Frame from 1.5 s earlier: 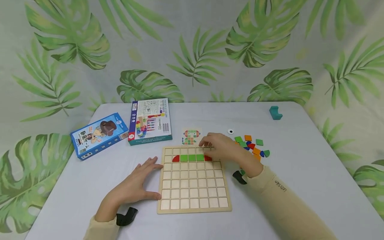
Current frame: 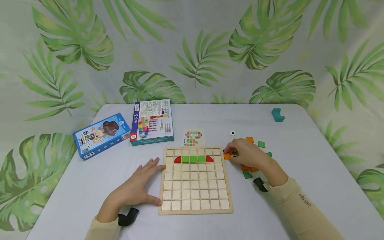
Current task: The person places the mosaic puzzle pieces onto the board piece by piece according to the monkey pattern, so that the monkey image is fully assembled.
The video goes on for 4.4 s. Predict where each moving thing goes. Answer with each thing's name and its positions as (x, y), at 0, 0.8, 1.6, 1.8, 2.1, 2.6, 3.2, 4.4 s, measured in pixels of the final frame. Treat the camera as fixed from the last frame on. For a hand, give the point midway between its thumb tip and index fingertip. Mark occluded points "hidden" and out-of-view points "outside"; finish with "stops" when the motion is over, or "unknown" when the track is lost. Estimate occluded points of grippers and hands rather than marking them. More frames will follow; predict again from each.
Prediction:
orange square tile: (227, 156) (219, 156) (184, 163) (180, 166) stops
right hand: (229, 157) (220, 157) (187, 164) (183, 165) (182, 166) (180, 166) (180, 168) (234, 150)

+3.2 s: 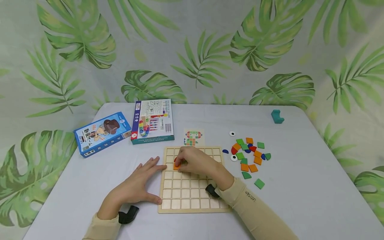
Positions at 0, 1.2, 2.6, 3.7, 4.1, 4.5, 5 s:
red quarter-circle tile: (234, 151) (235, 149) (233, 149) (217, 152) (199, 161) (188, 168) (177, 173)
right hand: (180, 167) (234, 150) (235, 151) (219, 154) (202, 163) (191, 168) (181, 174)

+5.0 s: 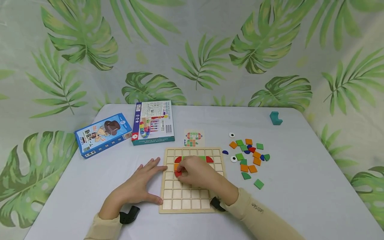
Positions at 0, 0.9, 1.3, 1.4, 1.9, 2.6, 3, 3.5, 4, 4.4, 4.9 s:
light green square tile: (240, 143) (240, 143) (240, 143) (240, 143) (240, 143) (240, 143) (240, 143) (240, 142) (239, 142) (238, 141) (223, 147)
right hand: (181, 174) (181, 175) (181, 175) (182, 175) (197, 167) (236, 147) (241, 143) (239, 143) (239, 143) (239, 143) (223, 149)

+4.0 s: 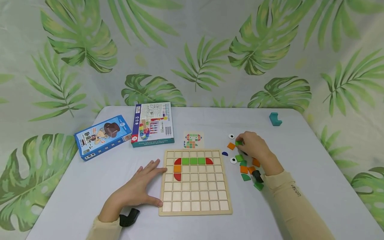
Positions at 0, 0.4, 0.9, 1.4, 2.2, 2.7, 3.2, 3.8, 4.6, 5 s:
light green square tile: (239, 143) (238, 143) (222, 148) (200, 165) (186, 176) stops
right hand: (239, 145) (238, 144) (223, 150) (201, 166) (188, 178) (187, 178) (190, 175) (222, 157) (245, 150) (245, 150)

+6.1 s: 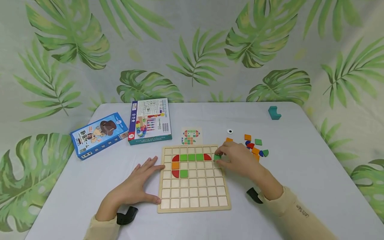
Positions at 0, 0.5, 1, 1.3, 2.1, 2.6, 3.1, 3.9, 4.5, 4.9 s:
green square tile: (217, 158) (204, 172) stops
right hand: (219, 160) (204, 173) (202, 174) (201, 174) (231, 151) (253, 147) (251, 146) (251, 144) (251, 144) (248, 144)

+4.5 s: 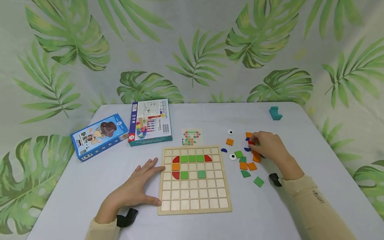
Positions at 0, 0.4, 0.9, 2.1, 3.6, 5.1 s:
red quarter-circle tile: (251, 142) (250, 140) (248, 139) (249, 143) (210, 173) (210, 174)
right hand: (252, 145) (249, 144) (246, 144) (249, 145) (210, 175) (231, 145)

